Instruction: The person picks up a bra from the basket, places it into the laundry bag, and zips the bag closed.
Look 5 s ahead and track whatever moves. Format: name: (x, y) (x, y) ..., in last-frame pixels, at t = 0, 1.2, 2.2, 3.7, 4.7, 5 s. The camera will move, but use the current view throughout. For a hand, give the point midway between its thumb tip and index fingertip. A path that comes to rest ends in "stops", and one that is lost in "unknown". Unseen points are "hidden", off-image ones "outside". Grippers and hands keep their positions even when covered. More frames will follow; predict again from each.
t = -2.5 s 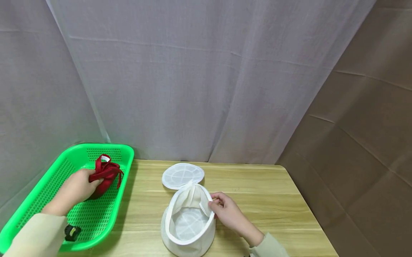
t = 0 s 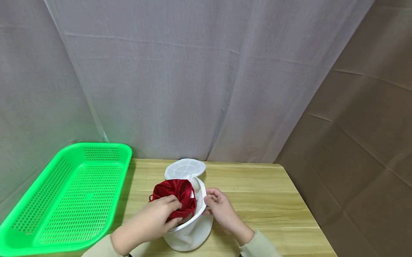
red bra: (176, 196) (176, 205) (178, 212) (172, 208) (175, 214) (173, 212)
white mesh laundry bag: (189, 218) (184, 217) (183, 216) (176, 211) stops
left hand: (189, 213) (167, 194) (174, 198) (169, 198) (177, 210) (170, 210)

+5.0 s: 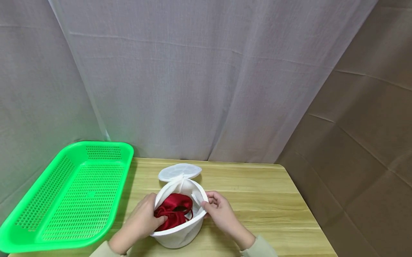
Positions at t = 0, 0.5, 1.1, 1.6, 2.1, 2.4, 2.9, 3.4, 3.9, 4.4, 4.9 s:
left hand: (171, 209) (177, 208) (168, 176) (165, 174) (166, 176) (165, 172) (164, 165) (171, 168) (170, 171) (173, 178) (171, 190)

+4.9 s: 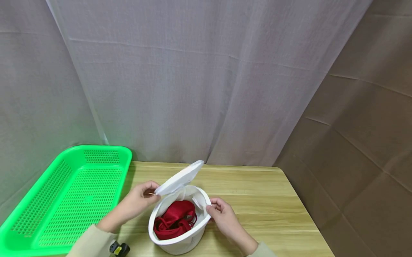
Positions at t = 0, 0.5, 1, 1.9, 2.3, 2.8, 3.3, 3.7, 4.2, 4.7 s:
white mesh laundry bag: (179, 218) (183, 215) (182, 215) (178, 218) (179, 219) (178, 221) (180, 222) (182, 227) (176, 228) (176, 228)
left hand: (169, 194) (168, 190) (171, 188) (168, 198) (171, 195) (177, 193) (182, 192) (190, 198) stops
right hand: (212, 203) (214, 201) (214, 202) (215, 200) (212, 202) (210, 205) (210, 196) (201, 194) (200, 200) (202, 201)

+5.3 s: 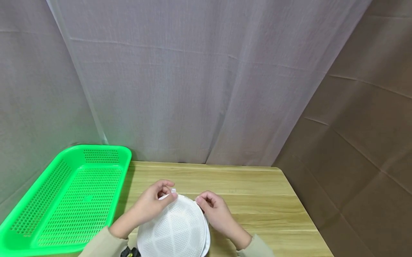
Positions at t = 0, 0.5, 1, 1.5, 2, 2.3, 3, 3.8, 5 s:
left hand: (184, 191) (188, 200) (184, 198) (179, 195) (178, 195) (183, 204) (183, 203) (175, 198) (186, 193)

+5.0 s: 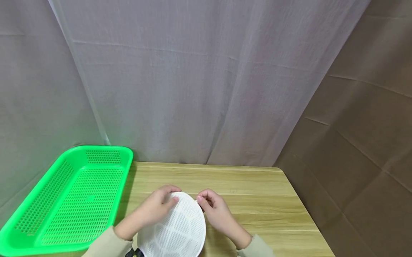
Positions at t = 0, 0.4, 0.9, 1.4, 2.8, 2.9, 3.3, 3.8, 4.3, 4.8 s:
left hand: (187, 193) (183, 193) (180, 191) (175, 190) (190, 194) (192, 196) (189, 197) (186, 197) (183, 196) (178, 193)
right hand: (204, 198) (204, 200) (204, 202) (204, 203) (206, 196) (205, 197) (202, 203) (203, 205) stops

